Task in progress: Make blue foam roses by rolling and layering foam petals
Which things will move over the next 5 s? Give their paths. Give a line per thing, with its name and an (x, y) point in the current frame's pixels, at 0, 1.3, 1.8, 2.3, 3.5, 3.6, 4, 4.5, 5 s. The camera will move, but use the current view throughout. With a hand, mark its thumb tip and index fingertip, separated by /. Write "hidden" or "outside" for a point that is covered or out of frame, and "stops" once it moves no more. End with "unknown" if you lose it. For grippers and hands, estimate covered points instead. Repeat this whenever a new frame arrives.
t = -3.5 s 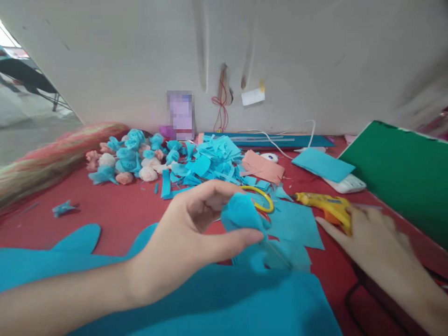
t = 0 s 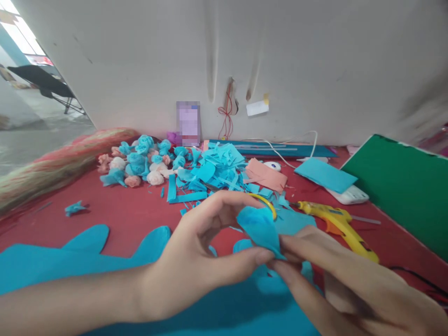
blue foam rose on a stem: (260, 230) (276, 271) (282, 267) (278, 251) (245, 265) (247, 262) (244, 258) (245, 257) (251, 253)
left hand: (269, 263)/(269, 214) (261, 272)/(281, 247) (275, 287)/(280, 233) (277, 279)/(277, 233) (268, 271)/(270, 275) (275, 276)/(270, 269) (268, 274)/(268, 264) (265, 284)/(263, 263) (264, 270)/(276, 262)
right hand: (290, 260)/(267, 246) (284, 259)/(280, 258) unknown

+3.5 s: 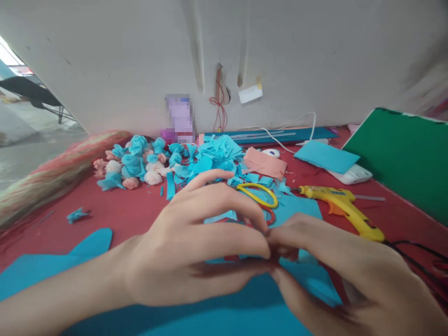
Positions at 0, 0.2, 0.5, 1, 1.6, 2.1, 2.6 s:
blue foam rose on a stem: (242, 256) (243, 253) (241, 248) (241, 247) (247, 243) (246, 243) (244, 247)
left hand: (265, 260)/(267, 263) (272, 265)/(266, 258) (265, 263)/(264, 253) (263, 273)/(259, 253) (261, 259)/(272, 250) (264, 259)/(267, 247) (259, 250)/(265, 251)
right hand: (281, 258)/(263, 252) (278, 257)/(261, 251) (272, 260)/(260, 246) (281, 251)/(278, 246) (286, 259)/(288, 249) (282, 260)/(275, 249) (353, 192)/(350, 184)

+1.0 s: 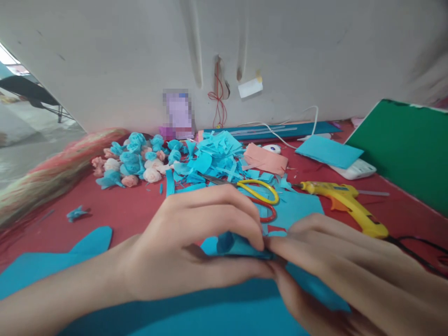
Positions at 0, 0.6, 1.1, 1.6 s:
left hand: (264, 272)/(260, 251) (262, 258)/(273, 249) (265, 257)/(268, 245) (259, 248)/(266, 249)
right hand: (283, 250)/(280, 244) (288, 257)/(290, 248) (284, 258)/(276, 247) (357, 187)/(354, 179)

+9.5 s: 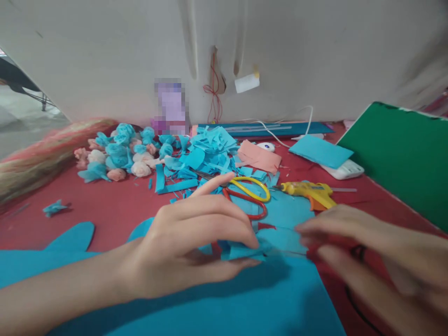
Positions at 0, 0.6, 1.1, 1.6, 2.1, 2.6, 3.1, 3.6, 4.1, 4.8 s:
blue foam rose on a stem: (239, 250) (243, 260) (241, 249) (239, 241) (239, 236) (240, 219) (228, 206) (224, 203) (226, 206) (219, 198)
left hand: (258, 260)/(257, 252) (250, 263)/(255, 262) (255, 261)/(254, 253) (246, 261)/(264, 239) (251, 264)/(270, 222) (253, 229)/(252, 186) (255, 227)/(245, 206) (239, 228)/(238, 211) (249, 255)/(250, 180) (236, 226)/(239, 185)
right hand: (320, 241)/(308, 222) (286, 283)/(267, 270) (287, 246)/(270, 261) (291, 259)/(268, 263) (284, 257)/(262, 250) (274, 229)/(266, 239) (263, 213)/(252, 219) (252, 236)/(246, 226) (261, 231)/(246, 256) (243, 231)/(232, 249)

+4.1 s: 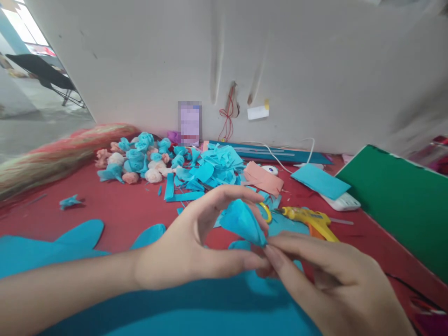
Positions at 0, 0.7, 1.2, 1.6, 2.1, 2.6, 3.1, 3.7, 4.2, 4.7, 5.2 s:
blue foam rose on a stem: (244, 222) (238, 215) (256, 191) (258, 206) (249, 196) (239, 191) (240, 190) (245, 189) (262, 193) (258, 196) (277, 241)
left hand: (263, 265)/(268, 205) (252, 241)/(257, 207) (252, 232)/(253, 180) (254, 232)/(259, 219) (250, 218)/(251, 222) (249, 212)/(230, 226) (241, 215)/(249, 215) (245, 213)/(242, 231) (251, 227)/(250, 239) (254, 226)/(254, 239) (257, 248)/(267, 244)
right hand: (271, 248)/(257, 267) (255, 246)/(246, 260) (242, 220)/(241, 240) (242, 227)/(243, 251) (242, 230)/(228, 232) (242, 233)/(232, 253) (243, 230)/(234, 259) (244, 235)/(230, 262) (242, 231)/(229, 241) (236, 233)/(230, 257) (245, 232)/(240, 258)

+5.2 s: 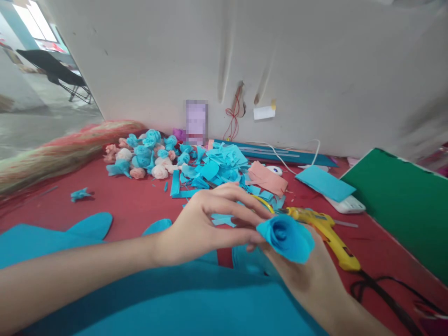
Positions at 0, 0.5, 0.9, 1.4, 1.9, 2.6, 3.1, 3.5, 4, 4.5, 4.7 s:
blue foam rose on a stem: (286, 237) (283, 264) (276, 258) (273, 252) (306, 184) (304, 210) (297, 265) (279, 256) (272, 253) (277, 244) (279, 239)
blue foam petal: hidden hidden hidden hidden (248, 255) (253, 253) (263, 229) (258, 235) (255, 242) (268, 228) (266, 228)
left hand: (266, 243)/(277, 239) (265, 243)/(276, 248) (266, 254)/(285, 228) (266, 261)/(288, 210) (252, 232)/(260, 229) (254, 264)/(261, 245) (270, 232)/(270, 229) (272, 249)/(279, 268) (264, 248)/(293, 262) (271, 236)/(291, 251) (271, 237)/(284, 252)
right hand: (253, 228)/(249, 253) (249, 228)/(236, 247) (246, 234)/(230, 242) (248, 234)/(229, 238) (286, 214)/(277, 217) (291, 238)/(278, 240) (290, 264)/(274, 270) (279, 268)/(270, 278) (279, 271)/(275, 283) (281, 270)/(272, 274) (280, 266)/(273, 279)

